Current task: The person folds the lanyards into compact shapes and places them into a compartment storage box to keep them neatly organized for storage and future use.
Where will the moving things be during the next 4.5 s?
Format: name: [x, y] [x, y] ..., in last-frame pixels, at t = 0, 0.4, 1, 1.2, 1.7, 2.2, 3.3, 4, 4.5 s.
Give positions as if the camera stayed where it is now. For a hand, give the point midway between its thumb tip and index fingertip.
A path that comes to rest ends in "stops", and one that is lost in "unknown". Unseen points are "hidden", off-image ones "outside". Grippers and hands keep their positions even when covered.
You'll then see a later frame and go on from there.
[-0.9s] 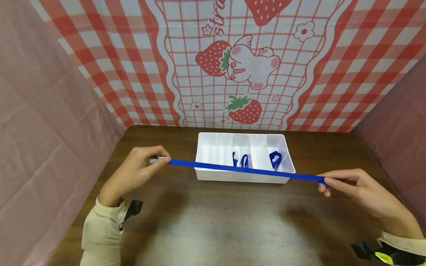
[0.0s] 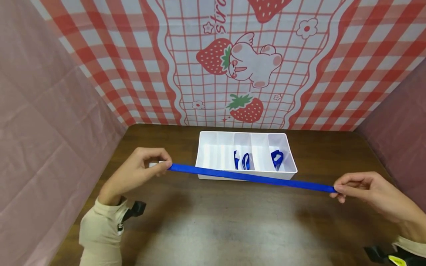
blue lanyard with white clip: [250, 178] [252, 178] [254, 175] [254, 176] [247, 181] [243, 182] [238, 198] [232, 198] [233, 194]
left hand: [175, 166] [176, 168] [178, 167] [176, 167] [164, 182] [163, 176] [198, 169] [223, 170] [239, 173]
right hand: [339, 188] [341, 180] [345, 181] [346, 178] [339, 175] [331, 174] [305, 181] [277, 174] [260, 170]

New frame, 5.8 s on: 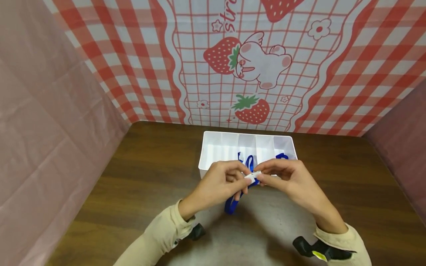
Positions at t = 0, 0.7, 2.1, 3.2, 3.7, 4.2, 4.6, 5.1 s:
blue lanyard with white clip: [238, 194] [240, 198] [242, 199] [247, 197] [247, 182] [256, 169] [258, 165] [257, 164]
left hand: [256, 180] [255, 181] [259, 179] [257, 181] [240, 180] [231, 164] [227, 151] [223, 152]
right hand: [261, 174] [264, 175] [263, 175] [269, 176] [283, 171] [305, 165] [307, 163] [308, 161]

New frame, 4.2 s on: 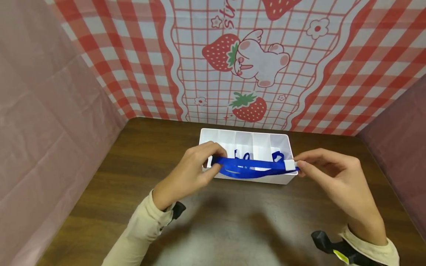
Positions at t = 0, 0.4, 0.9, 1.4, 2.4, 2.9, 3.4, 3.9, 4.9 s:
blue lanyard with white clip: [253, 166] [255, 162] [254, 161] [250, 159] [250, 155] [251, 156] [252, 159] [252, 170] [243, 183]
left hand: [228, 161] [224, 148] [221, 149] [216, 144] [221, 144] [220, 149] [212, 155] [213, 162] [208, 184]
right hand: [301, 162] [303, 160] [304, 159] [301, 160] [297, 159] [300, 158] [300, 160] [301, 170] [287, 179]

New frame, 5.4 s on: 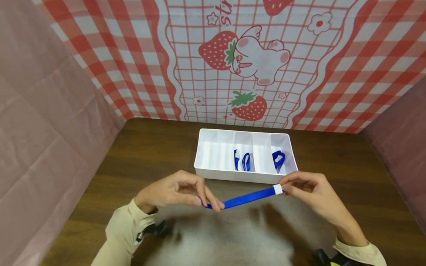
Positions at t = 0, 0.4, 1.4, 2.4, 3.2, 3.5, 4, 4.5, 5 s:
blue lanyard with white clip: [244, 199] [242, 200] [233, 207] [229, 197] [236, 189] [238, 189] [240, 197] [242, 204] [245, 209]
left hand: [207, 203] [224, 200] [241, 206] [242, 191] [229, 192] [227, 194] [228, 197] [231, 213] [235, 223]
right hand: [285, 185] [280, 190] [247, 203] [241, 192] [260, 186] [265, 186] [266, 191] stops

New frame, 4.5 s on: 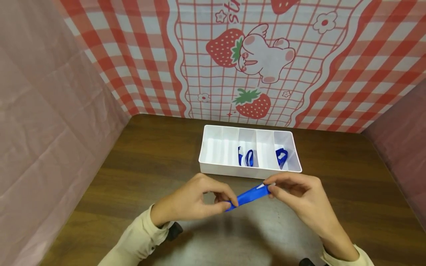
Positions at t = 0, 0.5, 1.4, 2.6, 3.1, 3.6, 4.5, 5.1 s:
blue lanyard with white clip: [248, 196] [251, 200] [253, 204] [237, 196] [247, 190] [246, 193] stops
left hand: [237, 204] [241, 213] [254, 217] [246, 192] [248, 190] [246, 193] [244, 192] [242, 200]
right hand: [272, 185] [270, 186] [264, 189] [248, 193] [259, 187] [258, 190] [258, 194] [258, 194]

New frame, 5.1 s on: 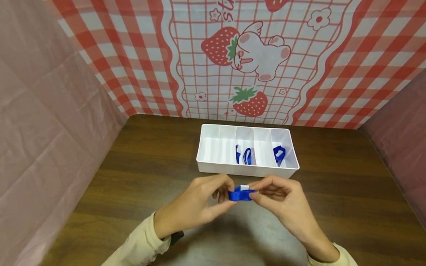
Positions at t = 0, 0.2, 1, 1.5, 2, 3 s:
blue lanyard with white clip: [242, 194] [242, 196] [256, 170] [231, 154] [210, 146] [203, 154]
left hand: [238, 197] [238, 198] [221, 173] [214, 174] stops
right hand: [255, 191] [255, 194] [265, 173] [241, 154] [218, 144] [210, 156]

